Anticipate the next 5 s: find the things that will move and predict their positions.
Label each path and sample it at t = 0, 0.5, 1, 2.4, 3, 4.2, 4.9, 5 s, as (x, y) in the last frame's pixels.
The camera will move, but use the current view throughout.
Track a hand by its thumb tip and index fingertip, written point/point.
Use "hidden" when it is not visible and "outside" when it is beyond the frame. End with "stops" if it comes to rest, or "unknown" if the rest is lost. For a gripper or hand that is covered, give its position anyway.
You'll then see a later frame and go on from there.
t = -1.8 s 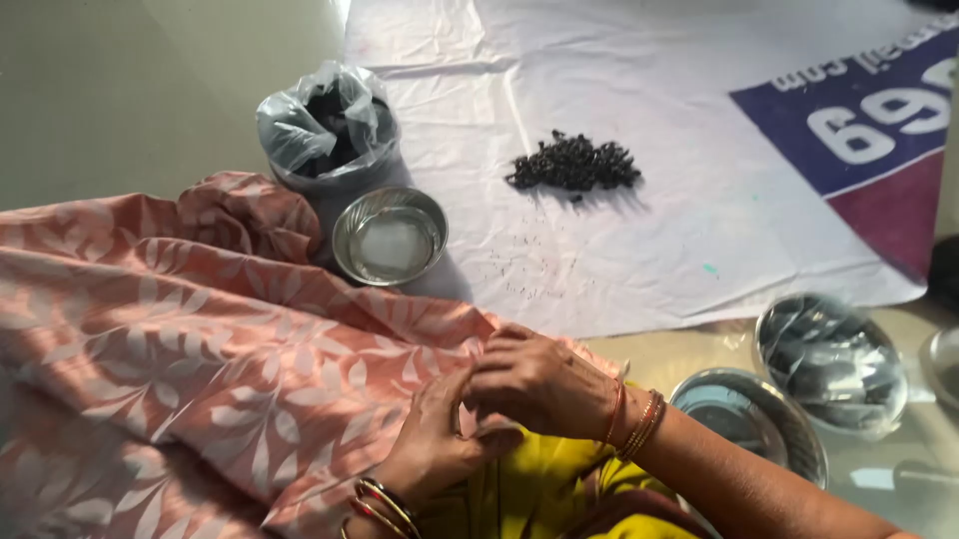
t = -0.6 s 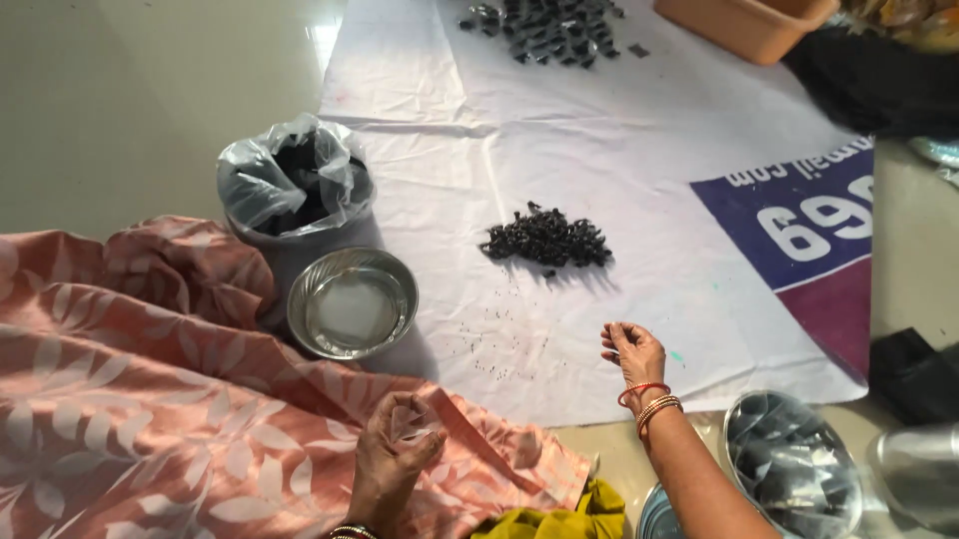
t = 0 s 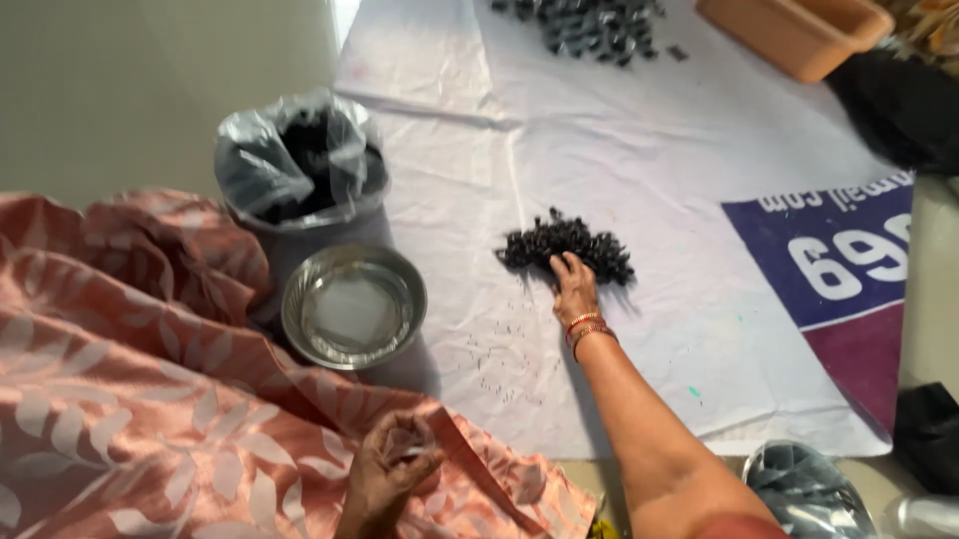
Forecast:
small clear plastic pouch: (408, 448) (402, 433) (398, 430) (397, 432) stops
handful of small black pieces: (559, 271) (547, 339) (562, 346) (559, 347) (559, 348) (600, 363) stops
right hand: (556, 288)/(551, 256) (558, 316)/(555, 308) (598, 320)/(588, 316) (557, 356)/(561, 345) (565, 352)/(565, 336) (606, 336)/(598, 346) (623, 362)/(623, 344) (623, 361)/(627, 344)

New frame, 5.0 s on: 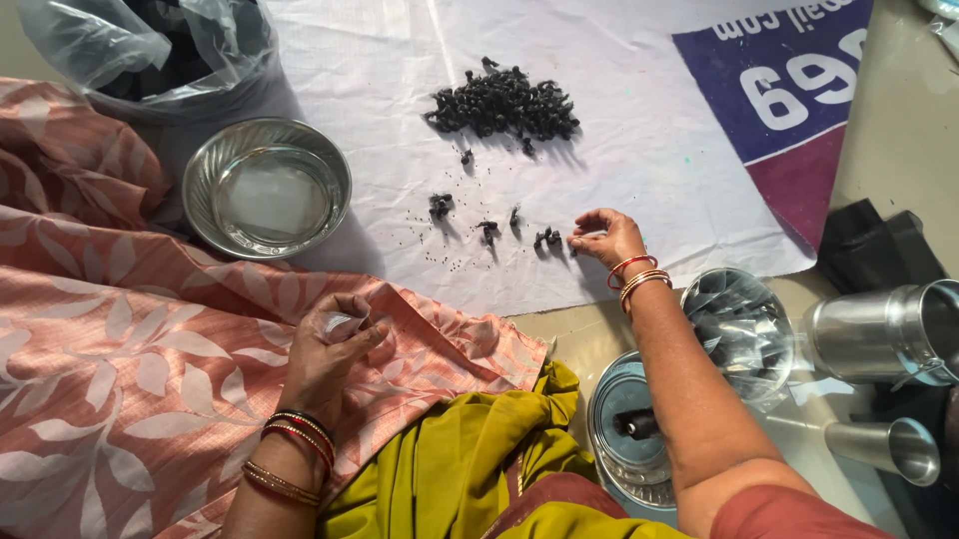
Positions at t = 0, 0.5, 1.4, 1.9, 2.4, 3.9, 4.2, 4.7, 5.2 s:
handful of small black pieces: (548, 238) (541, 237) (514, 222) (501, 241) (549, 249) (533, 233) (518, 237) (488, 244) (452, 253)
left hand: (387, 327)/(366, 311) (385, 329)/(366, 313) (383, 332)/(364, 314) (387, 331)/(368, 314) (388, 334)/(367, 317) (391, 321)/(372, 304) (387, 321)/(367, 303) (384, 325)/(363, 306) (366, 331)/(356, 302)
right hand: (572, 240)/(575, 224) (539, 219)/(531, 210) (509, 226)/(506, 212) (488, 248)/(489, 236) (457, 217)/(443, 201) (535, 222)/(542, 202) (502, 228)/(505, 217) (561, 189)/(564, 206) (443, 215)/(443, 226)

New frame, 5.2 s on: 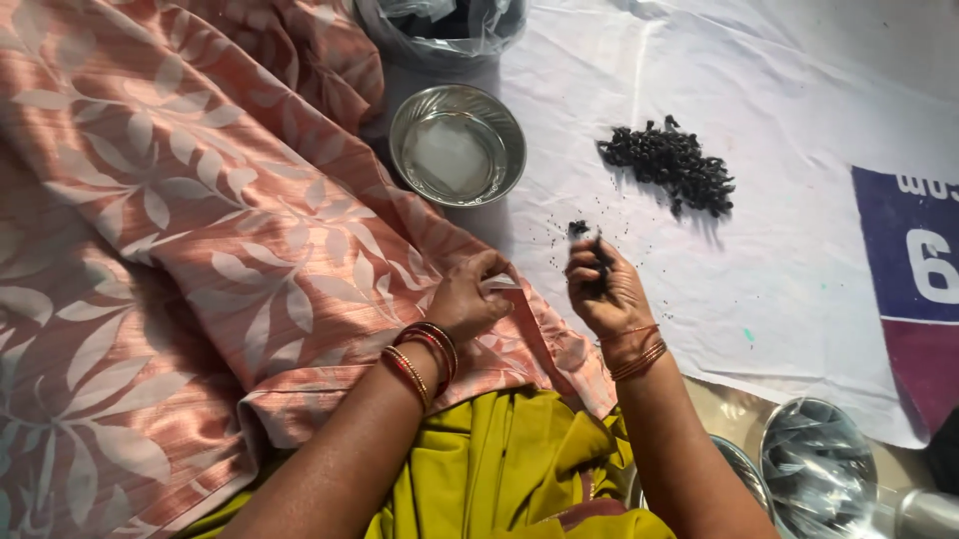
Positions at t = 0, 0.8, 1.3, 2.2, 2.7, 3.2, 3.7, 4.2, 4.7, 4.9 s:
small clear plastic pouch: (499, 281) (504, 276) (525, 302) (536, 300) (533, 292) (540, 301) (540, 309) (563, 320) (553, 321) (555, 322)
left hand: (505, 300)/(507, 273) (505, 289)/(515, 249) (509, 291)/(530, 260) (538, 296)/(531, 261) (520, 275)/(527, 286) (525, 282)/(531, 294) (534, 288)/(536, 299) (569, 332)/(544, 324) (554, 319)/(540, 320) (554, 310)/(533, 315)
right hand: (600, 236)/(597, 244) (582, 256)/(566, 283) (541, 295)/(524, 291) (561, 293)/(549, 308) (566, 301)/(550, 313) (592, 292)/(566, 303) (579, 313)/(562, 320) (568, 311)/(563, 330) (569, 310)/(557, 330) (554, 319)/(557, 337)

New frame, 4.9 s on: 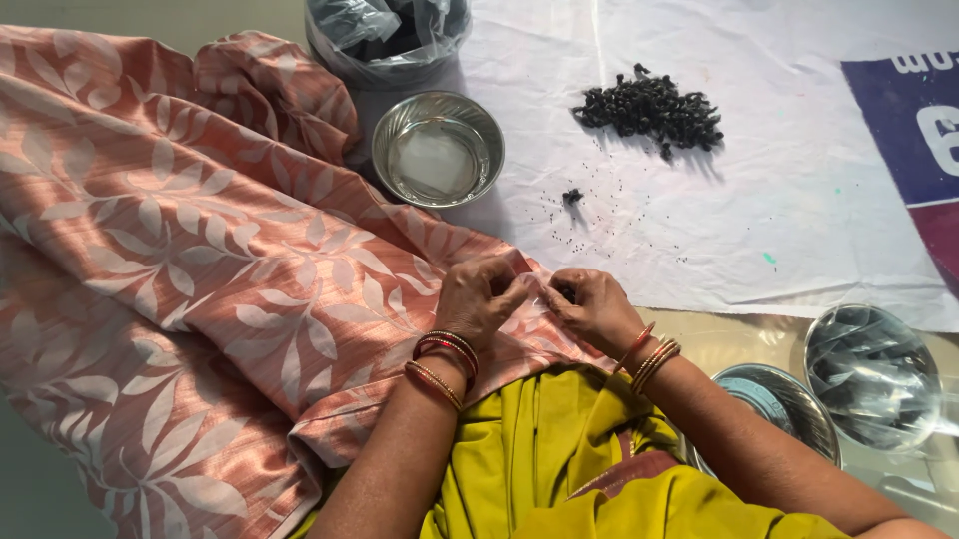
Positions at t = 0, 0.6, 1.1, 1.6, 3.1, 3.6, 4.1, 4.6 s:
handful of small black pieces: hidden (575, 286) (568, 283) hidden (572, 254) (540, 293) (535, 290) (546, 296)
left hand: (532, 282)/(515, 291) (543, 304)/(531, 292) (510, 305)/(536, 272) (521, 302)/(534, 281) (544, 334)/(562, 290) (542, 338)/(563, 286) (546, 329)/(561, 268) (537, 319)/(554, 263)
right hand: (537, 289)/(546, 305) (551, 295)/(556, 304) (541, 292)/(554, 304) (548, 293)/(551, 303) (586, 198)/(567, 243) (592, 201)/(563, 245) (553, 311)/(539, 239) (555, 286)/(560, 282)

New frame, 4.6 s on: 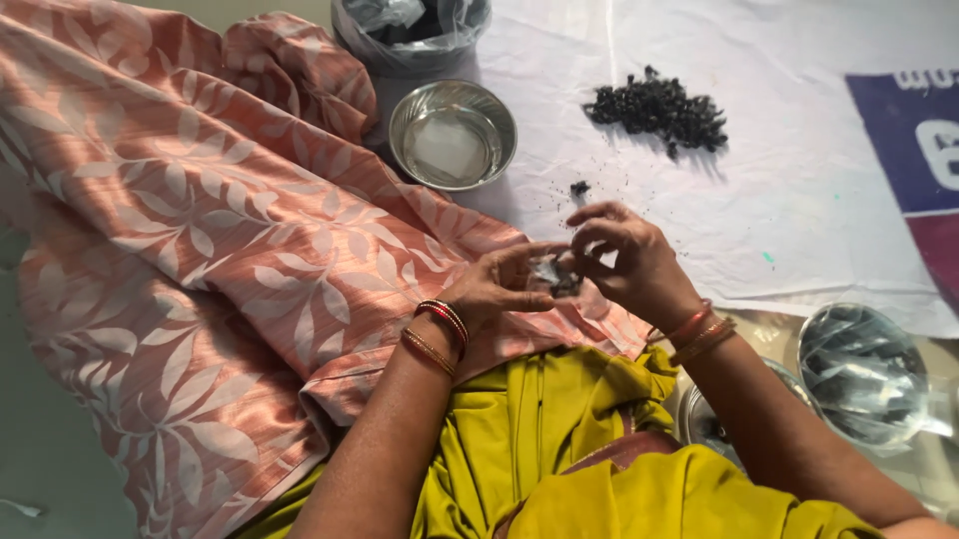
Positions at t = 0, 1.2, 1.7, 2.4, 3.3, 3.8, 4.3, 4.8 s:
small clear plastic pouch: (554, 274) (544, 296) (534, 286) (535, 263) (525, 276) (674, 272) (922, 376) (839, 364)
handful of small black pieces: (557, 279) (545, 306) (532, 295) (536, 271) (524, 285) (663, 274) (907, 376) hidden
left hand: (547, 301)/(566, 248) (532, 265)/(533, 259) (523, 253)/(525, 248) (519, 239)/(519, 226) (517, 246)/(519, 246) (501, 226)/(505, 224) (477, 258)/(484, 251) (469, 272)/(475, 261)
right hand: (568, 267)/(572, 264) (557, 279)/(565, 277) (557, 269)/(564, 265) (551, 249)/(541, 248) (547, 251)/(533, 243) (699, 263)/(695, 254) outside (864, 371)/(862, 364)

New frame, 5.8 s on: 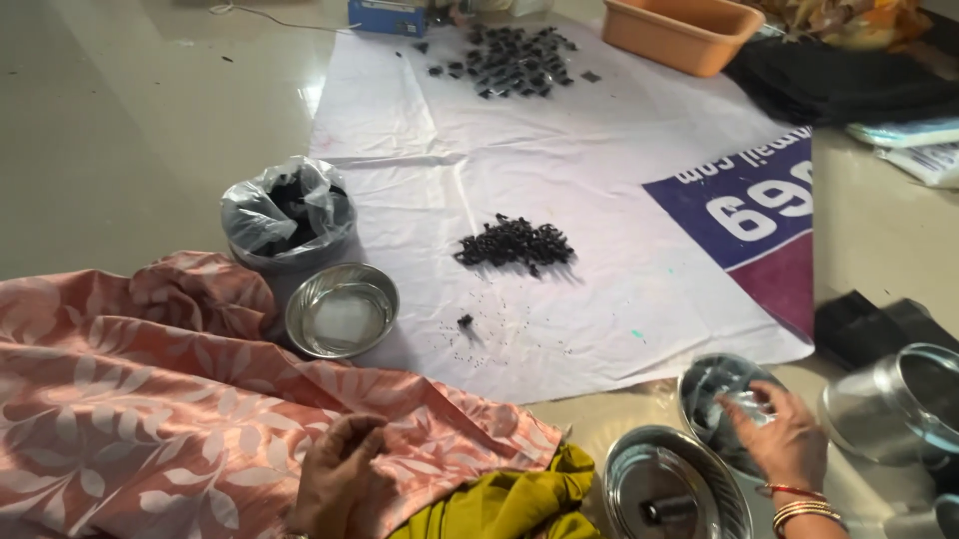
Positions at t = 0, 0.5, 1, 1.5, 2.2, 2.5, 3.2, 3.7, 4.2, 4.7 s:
handful of small black pieces: hidden hidden (507, 260) (519, 304) (530, 324) (530, 331) (533, 330) (523, 329) stops
right hand: (718, 400)/(748, 392) (537, 280)/(545, 261) (512, 271)/(509, 253) (518, 289)/(520, 290) (551, 293)/(553, 281) (538, 321)/(521, 307) (547, 307)/(539, 300) (536, 310)/(526, 307) (543, 300)/(536, 285) (529, 314)/(525, 308)

